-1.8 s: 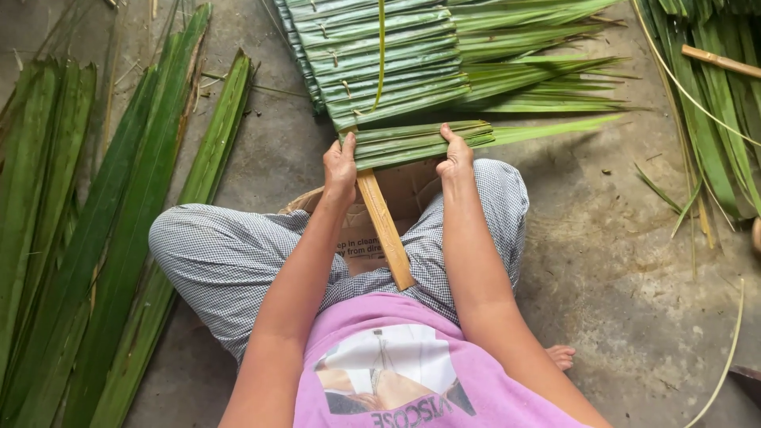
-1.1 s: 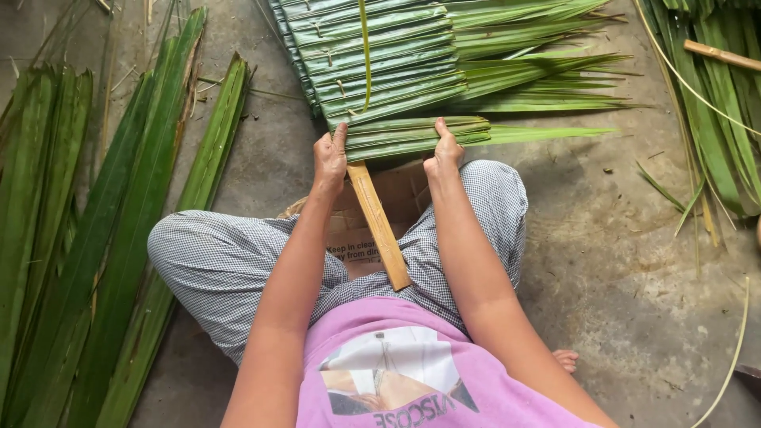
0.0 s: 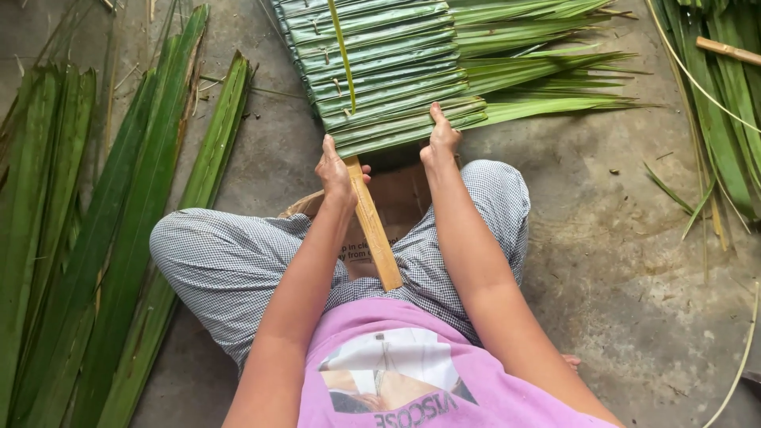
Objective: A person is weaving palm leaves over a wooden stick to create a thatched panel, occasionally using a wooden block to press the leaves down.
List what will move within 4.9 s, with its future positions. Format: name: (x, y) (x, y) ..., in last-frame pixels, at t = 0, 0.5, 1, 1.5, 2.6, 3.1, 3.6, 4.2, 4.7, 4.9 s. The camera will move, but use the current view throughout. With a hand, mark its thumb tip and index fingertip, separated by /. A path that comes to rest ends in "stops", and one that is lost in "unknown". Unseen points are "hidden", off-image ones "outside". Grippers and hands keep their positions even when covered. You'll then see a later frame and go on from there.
thin yellow-green stitching strip: (344, 53) (344, 53) (344, 53) (344, 53) (344, 53) (344, 53) (341, 82) (339, 97) (341, 106) (343, 105)
left hand: (326, 136)/(342, 147) (324, 133)/(338, 141) (322, 132)/(337, 140) (322, 133)/(336, 142) (340, 115)/(313, 112) (310, 86)/(260, 61) unknown
right hand: (435, 102)/(440, 110) (436, 99)/(440, 110) (435, 98)/(439, 112) (434, 95)/(442, 113) (400, 101)/(409, 124) (368, 122)/(364, 123) (368, 126)/(365, 124) (366, 119)/(368, 125) stops

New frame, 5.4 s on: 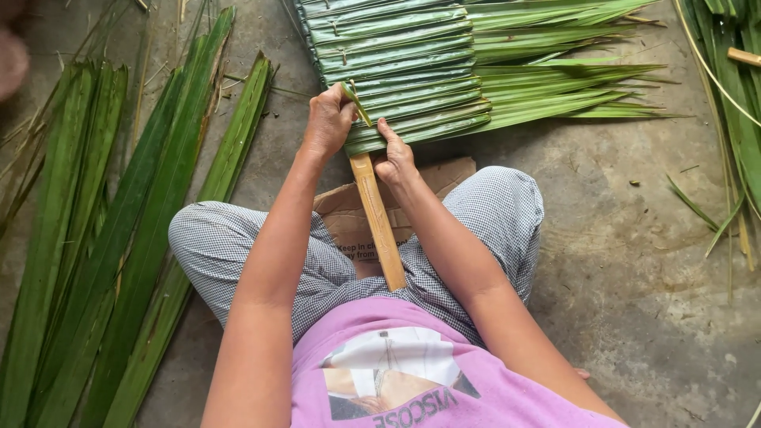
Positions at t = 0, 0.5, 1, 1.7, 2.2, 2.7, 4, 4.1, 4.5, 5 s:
thatched palm panel on wooden stick: (392, 68) (389, 65) (390, 63) (399, 48) (403, 44) (402, 52) (400, 62) stops
folded palm leaves: (417, 124) (418, 121) (420, 120) (420, 102) (427, 99) (429, 110) (425, 114) stops
thin yellow-green stitching strip: (353, 95) (372, 98) (372, 88) (384, 9) (383, 34) (381, 61) (375, 71) stops
left hand: (358, 107)/(360, 107) (362, 109)/(360, 110) (366, 110)/(365, 108) (359, 115)/(363, 114) (367, 149)/(368, 137) (328, 127)/(333, 114) (370, 139)/(365, 147) stops
right hand: (381, 118)/(381, 123) (380, 120)/(380, 124) (379, 117)/(380, 122) (388, 82)/(386, 92) (398, 78)/(397, 92) (397, 90)/(397, 101) (390, 96)/(393, 106) stops

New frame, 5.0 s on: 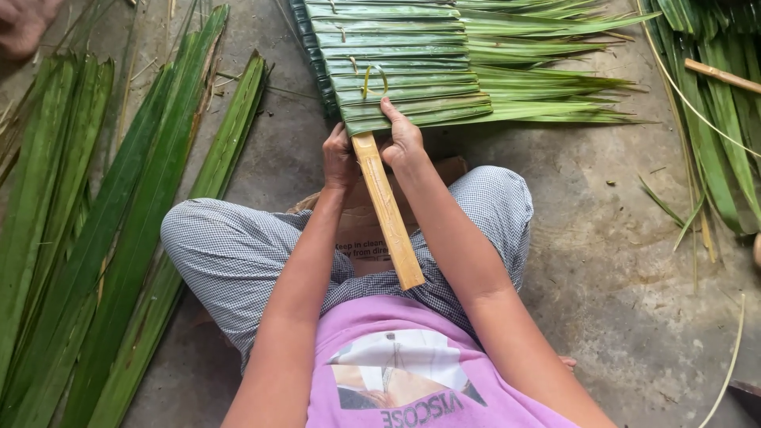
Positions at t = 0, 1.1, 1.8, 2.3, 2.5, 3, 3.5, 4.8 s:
thin yellow-green stitching strip: (376, 65) (378, 75) (374, 93) (374, 101) (368, 98) (398, 174) (398, 179) (400, 187)
left hand: (369, 134)/(363, 142) (370, 128)/(371, 131) (383, 106)/(380, 109) (372, 109)/(380, 118) (372, 123)/(380, 128) (449, 213)/(453, 221) (446, 228)/(450, 236) (454, 234)/(459, 241)
right hand: (386, 92)/(388, 105) (384, 97)/(390, 112) (383, 112)/(390, 127) (382, 109)/(383, 113) (375, 108)/(376, 116) (379, 109)/(381, 116) stops

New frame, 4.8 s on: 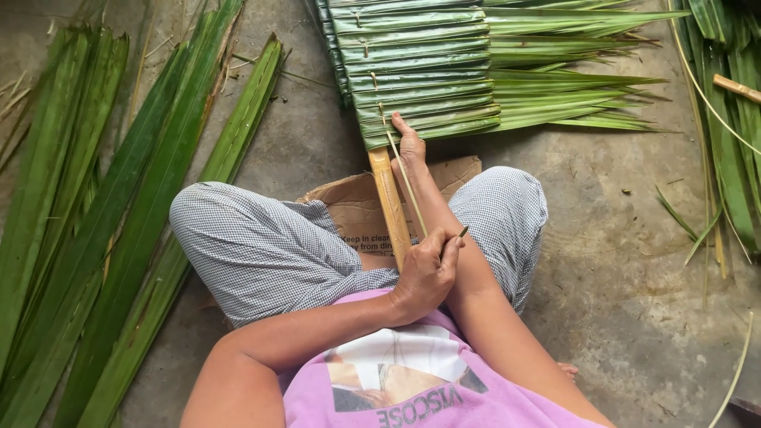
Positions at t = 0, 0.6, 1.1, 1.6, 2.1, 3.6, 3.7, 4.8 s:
thatched palm panel on wooden stick: (411, 67) (416, 66) (417, 67) (413, 69) (415, 68) (415, 27) (414, 29) (414, 17)
folded palm leaves: (430, 124) (445, 121) (436, 125) (435, 127) (436, 128) (429, 82) (428, 83) (431, 77)
thin yellow-green stitching strip: (408, 188) (416, 128) (421, 91) (405, 99) (412, 93) (399, 32) stops
long light green palm leaf: (219, 170) (219, 170) (219, 170) (219, 170) (219, 170) (219, 170) (219, 170) (182, 155)
left hand: (460, 238)/(464, 246) (458, 36)/(456, 17) (396, 77)/(396, 80) (387, 91)/(387, 89) (382, 100)/(389, 86) (348, 77)/(364, 96) (348, 75)/(366, 94) (207, 138)/(201, 133)
right hand: (392, 107)/(398, 117) (420, 113)/(405, 122) (425, 118)/(409, 120) (409, 124)/(405, 120) (411, 128)/(399, 131) (374, 131)/(368, 158) (373, 128)/(367, 156) (419, 140)/(420, 141)

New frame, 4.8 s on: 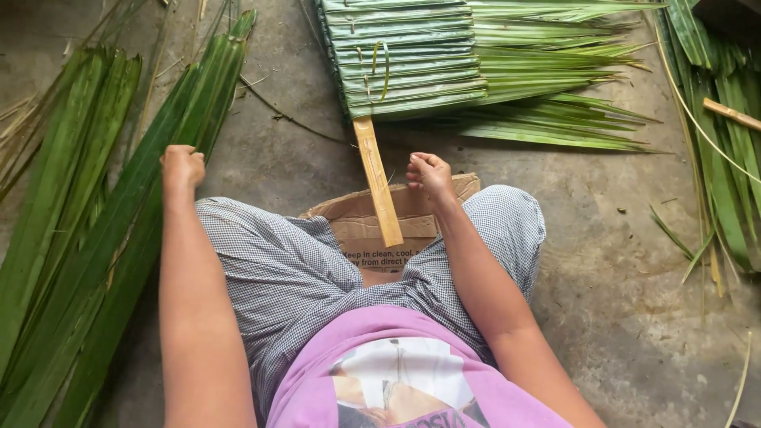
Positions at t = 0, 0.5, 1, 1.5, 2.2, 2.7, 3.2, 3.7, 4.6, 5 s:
long glossy green palm leaf: hidden hidden hidden (156, 132) (228, 124) (234, 173) (234, 174) (232, 172) (245, 182) (239, 142)
long glossy green palm leaf: hidden hidden hidden hidden hidden hidden hidden (168, 147) (172, 20) (257, 101)
long light green palm leaf: (181, 172) (171, 158) hidden hidden hidden hidden hidden hidden hidden hidden
left hand: (204, 154)/(198, 149) (177, 124)/(178, 115) (224, 136)/(189, 132) (142, 118)/(142, 112) (283, 88)/(292, 79) (249, 118)/(243, 110) (210, 142)/(187, 130) (175, 133)/(182, 135) outside (365, 90)/(393, 69)
right hand: (413, 156)/(414, 156) (422, 153)/(419, 152) (423, 153)/(422, 150) (424, 150)/(423, 146) (414, 152)/(411, 142) (410, 143)/(396, 134) (411, 143)/(397, 135) (411, 143)/(399, 133) (421, 138)/(407, 124) (429, 131)/(419, 117)

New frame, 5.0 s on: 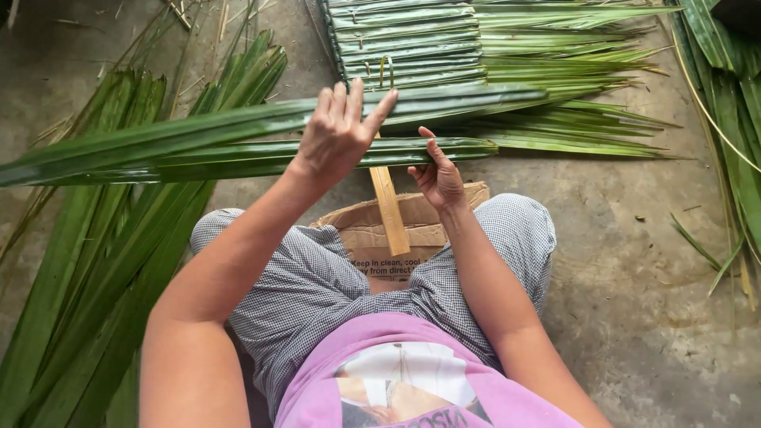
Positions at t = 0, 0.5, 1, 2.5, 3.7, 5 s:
long glossy green palm leaf: (244, 160) (267, 188) (260, 194) (254, 188) (269, 186) (264, 185)
long glossy green palm leaf: (262, 120) (273, 174) (266, 179) (260, 168) (276, 167) (269, 166)
left hand: (365, 105)/(391, 84) (358, 147)/(376, 130) (348, 147)/(350, 127) (379, 171)/(366, 136) (380, 167)/(369, 133) (359, 147)/(345, 141)
right hand: (432, 142)/(422, 128) (429, 144)/(424, 144) (427, 141)/(425, 147) (425, 139)/(423, 145) (443, 128)/(440, 144) (404, 126)/(407, 141)

